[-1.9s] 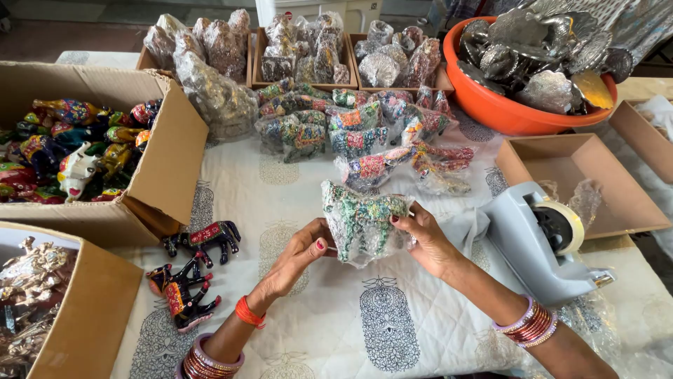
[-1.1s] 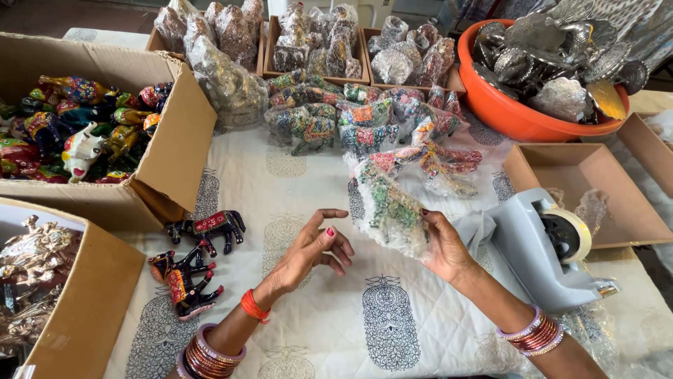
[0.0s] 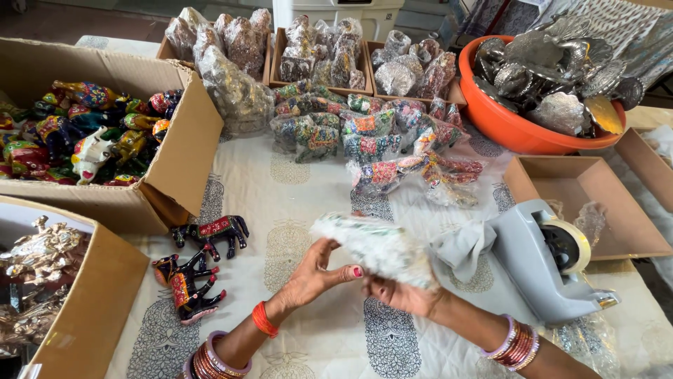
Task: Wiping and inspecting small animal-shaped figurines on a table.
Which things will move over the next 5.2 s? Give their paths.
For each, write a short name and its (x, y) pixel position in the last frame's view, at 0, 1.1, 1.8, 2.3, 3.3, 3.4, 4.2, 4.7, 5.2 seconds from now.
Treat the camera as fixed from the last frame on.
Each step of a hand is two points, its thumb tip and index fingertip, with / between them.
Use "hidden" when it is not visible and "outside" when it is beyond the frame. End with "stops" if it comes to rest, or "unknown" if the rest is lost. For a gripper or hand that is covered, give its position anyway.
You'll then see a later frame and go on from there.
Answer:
green and white animal figurine in bubble wrap: (375, 248) (351, 231) (350, 231) (346, 231) (325, 232) (327, 231) (321, 245) (330, 245) (329, 246)
left hand: (356, 272)/(341, 243) (350, 257)/(343, 243) (344, 249)/(338, 218) (341, 247)/(332, 215) (339, 238)/(327, 224) (339, 238)/(325, 223) (334, 251)/(319, 231) (344, 253)/(329, 234) (345, 253)/(329, 238)
right hand: (401, 255)/(369, 262) (389, 253)/(390, 241) (381, 253)/(379, 247) (377, 258)/(374, 247) (374, 287)/(371, 261) (389, 278)/(387, 257) (629, 302)/(618, 286) (619, 296)/(603, 286) (631, 317)/(615, 316)

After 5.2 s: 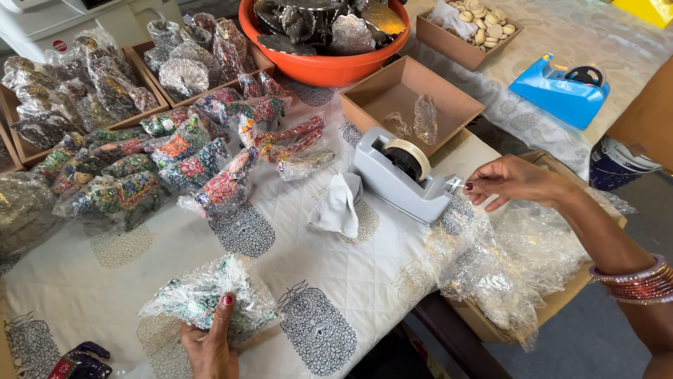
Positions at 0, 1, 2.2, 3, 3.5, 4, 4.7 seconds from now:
green and white animal figurine in bubble wrap: (210, 299) (201, 301) (195, 304) (192, 305) (202, 301) (213, 306) (192, 304)
left hand: (228, 297)/(208, 288) (218, 299)/(199, 290) (216, 304)/(190, 294) (223, 305)/(193, 300) (238, 310)/(221, 293) (240, 311)/(185, 310) (225, 307)/(198, 295)
right hand: (473, 189)/(466, 191) (459, 198)/(459, 191) (352, 273)/(341, 274) (250, 305)/(252, 291) (253, 294)/(255, 282) (252, 289)/(245, 281) (233, 296)/(240, 247)

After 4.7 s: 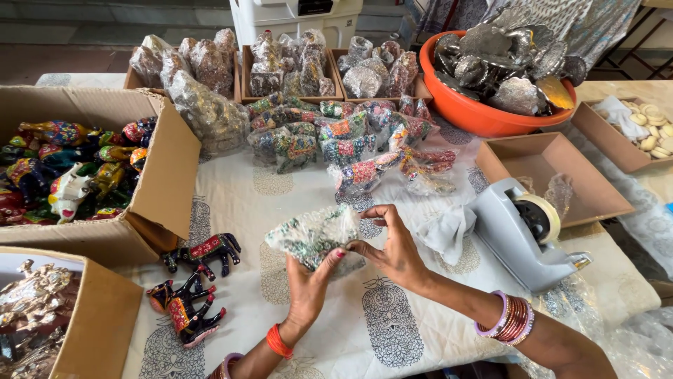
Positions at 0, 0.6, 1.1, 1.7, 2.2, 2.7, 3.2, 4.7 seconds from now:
green and white animal figurine in bubble wrap: (318, 238) (315, 234) (323, 232) (311, 232) (312, 302) (312, 274) (297, 217) (286, 212)
left hand: (340, 252)/(320, 236) (322, 240)/(311, 230) (344, 251)/(317, 225) (316, 257)/(309, 216) (304, 307)/(330, 288) (302, 295)/(319, 243) (306, 243)/(286, 202) (292, 226)/(284, 196)
right hand: (349, 247)/(368, 214) (366, 233)/(372, 203) (355, 254)/(373, 204) (380, 244)/(380, 221) (344, 268)/(322, 207) (340, 289)/(315, 238) (342, 248)/(331, 221) (312, 201)/(314, 194)

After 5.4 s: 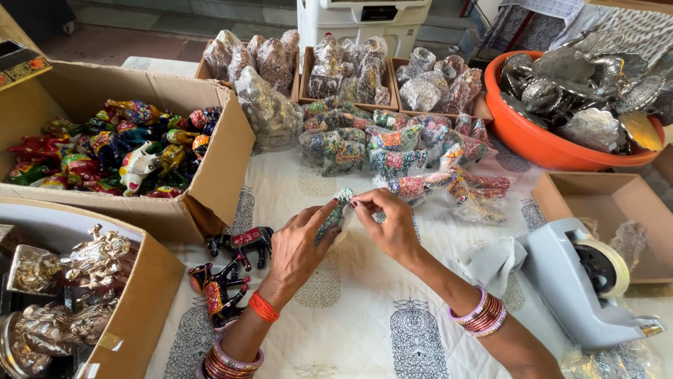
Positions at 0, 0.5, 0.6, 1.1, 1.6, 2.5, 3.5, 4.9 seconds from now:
green and white animal figurine in bubble wrap: (333, 214) (336, 211) (335, 211) (338, 210) (333, 214) (333, 230) (338, 237) (356, 247)
left hand: (336, 231)/(332, 200) (339, 232)/(334, 199) (338, 230)/(332, 200) (338, 232)/(332, 202) (339, 230)/(330, 200) (335, 246)/(330, 212) (348, 251)/(344, 224) (362, 265)/(372, 228)
right hand: (358, 207)/(355, 200) (352, 204)/(361, 189) (349, 208)/(350, 194) (353, 246)/(343, 215) (372, 222)/(370, 199) (376, 228)/(365, 223) (362, 222)/(360, 215) (403, 216)/(389, 199)

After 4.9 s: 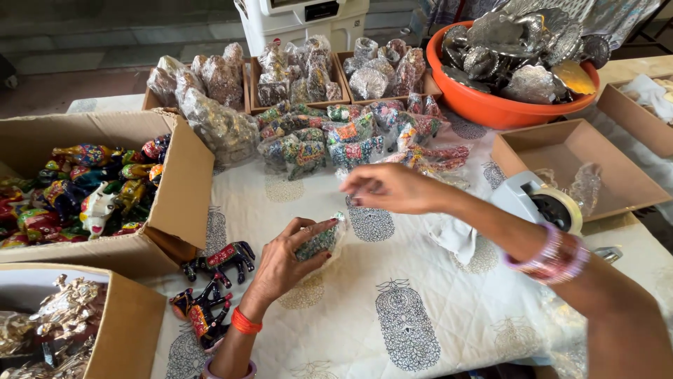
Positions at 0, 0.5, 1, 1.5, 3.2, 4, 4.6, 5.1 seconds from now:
green and white animal figurine in bubble wrap: (320, 241) (303, 248) (308, 243) (308, 241) stops
left hand: (329, 257)/(332, 220) (314, 263)/(318, 228) (312, 262)/(318, 226) (313, 257)/(319, 224) (322, 262)/(326, 220) stops
right hand: (359, 203)/(344, 190) (613, 226)/(605, 211) (603, 255)/(591, 246) (624, 267)/(613, 263) (572, 273)/(550, 271) (344, 238)/(332, 234) (339, 240)/(327, 231) (337, 235)/(329, 224)

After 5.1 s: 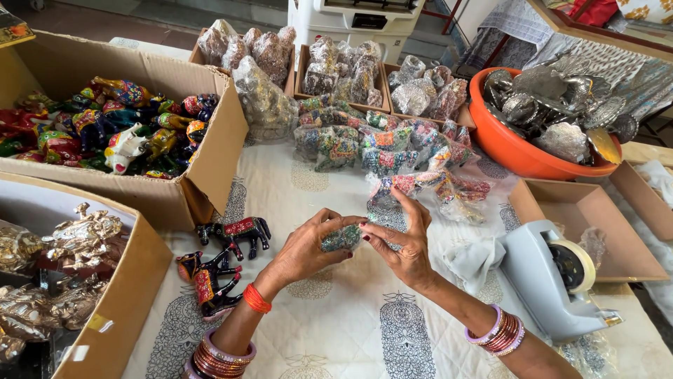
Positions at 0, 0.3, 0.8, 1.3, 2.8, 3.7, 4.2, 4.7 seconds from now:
green and white animal figurine in bubble wrap: (343, 237) (343, 236) (343, 236) (343, 236) (357, 243) (343, 211) (346, 165) (345, 168)
left hand: (350, 261)/(362, 219) (349, 261)/(361, 218) (349, 260)/(360, 217) (351, 259)/(360, 215) (355, 265)/(351, 225) (342, 231)/(342, 186) (338, 179)/(335, 146) (339, 179)/(341, 149)
right hand: (367, 239)/(363, 227) (367, 242)/(365, 231) (376, 235)/(366, 227) (363, 233)/(364, 223) (375, 216)/(364, 203) (395, 302)/(387, 293) (403, 299)/(395, 289) (402, 300)/(395, 292)

